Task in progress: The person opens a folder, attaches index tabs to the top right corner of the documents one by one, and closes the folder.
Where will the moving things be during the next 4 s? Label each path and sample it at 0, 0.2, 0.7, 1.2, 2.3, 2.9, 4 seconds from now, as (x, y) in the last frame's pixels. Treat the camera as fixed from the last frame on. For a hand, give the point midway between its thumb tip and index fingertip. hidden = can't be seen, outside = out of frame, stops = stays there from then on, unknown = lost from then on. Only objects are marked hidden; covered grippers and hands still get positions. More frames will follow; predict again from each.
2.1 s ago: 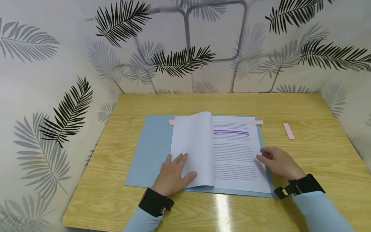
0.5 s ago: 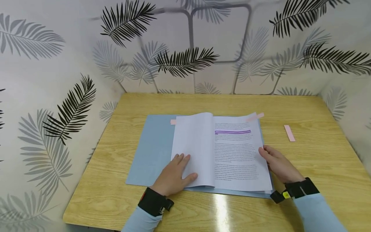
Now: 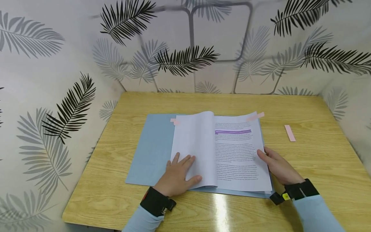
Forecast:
document page with purple highlighting: (239, 151) (239, 150) (236, 149) (214, 144) (189, 147) (193, 147) (195, 144)
left hand: (198, 162) (198, 163) (197, 160) (194, 157) (172, 147) (176, 148) unknown
right hand: (251, 144) (250, 144) (247, 140) (221, 139) (198, 150) (198, 148) (285, 133)

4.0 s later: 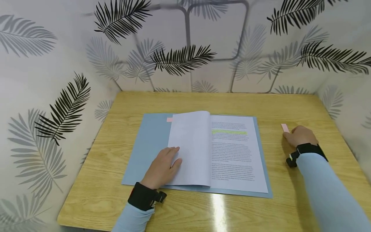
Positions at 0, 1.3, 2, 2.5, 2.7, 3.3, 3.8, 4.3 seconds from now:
pad of pink index tabs: (286, 130) (224, 150) (212, 165) (213, 159) (214, 157) (212, 156) (215, 161) (214, 156)
single pink index tab: hidden hidden hidden hidden (203, 150) (204, 155) (207, 154) (209, 155)
right hand: (281, 132) (226, 146) (217, 158) (216, 154) (217, 152) (212, 151) (210, 151) (210, 152)

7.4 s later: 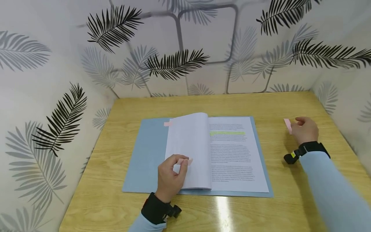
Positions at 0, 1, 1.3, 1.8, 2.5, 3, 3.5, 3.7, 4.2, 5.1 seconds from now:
single pink index tab: (185, 161) (211, 167) (211, 167) (216, 165) (216, 164) (245, 134) (248, 123) (246, 122) (244, 121) (242, 122)
left hand: (189, 157) (208, 169) (208, 168) (212, 165) (216, 164) (220, 175) unknown
right hand: (282, 120) (208, 164) (210, 164) (220, 156) (216, 160) (237, 133) (242, 121) (241, 121) (240, 120) (237, 121)

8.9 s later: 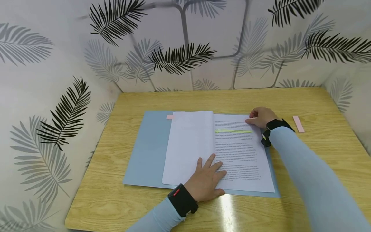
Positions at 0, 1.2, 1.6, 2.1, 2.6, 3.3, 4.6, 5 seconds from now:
single pink index tab: (248, 119) (247, 119) (248, 119) (248, 119) (246, 119) (247, 120) (256, 125) (256, 125)
right hand: (244, 120) (243, 120) (247, 117) (247, 119) (244, 118) (248, 118) (265, 127) (270, 142)

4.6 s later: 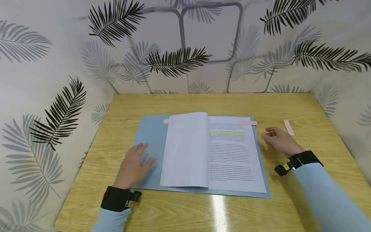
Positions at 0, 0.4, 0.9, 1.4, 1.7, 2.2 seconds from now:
light blue folder: (196, 154) (196, 154) (196, 154) (199, 151) (207, 150) (209, 152)
document page with purple highlighting: (186, 149) (186, 149) (186, 149) (189, 149) (190, 148) (206, 114)
left hand: (156, 149) (133, 154) (135, 152) (137, 139) (155, 138) (205, 151)
right hand: (258, 130) (262, 144) (261, 145) (257, 145) (251, 145) (245, 145)

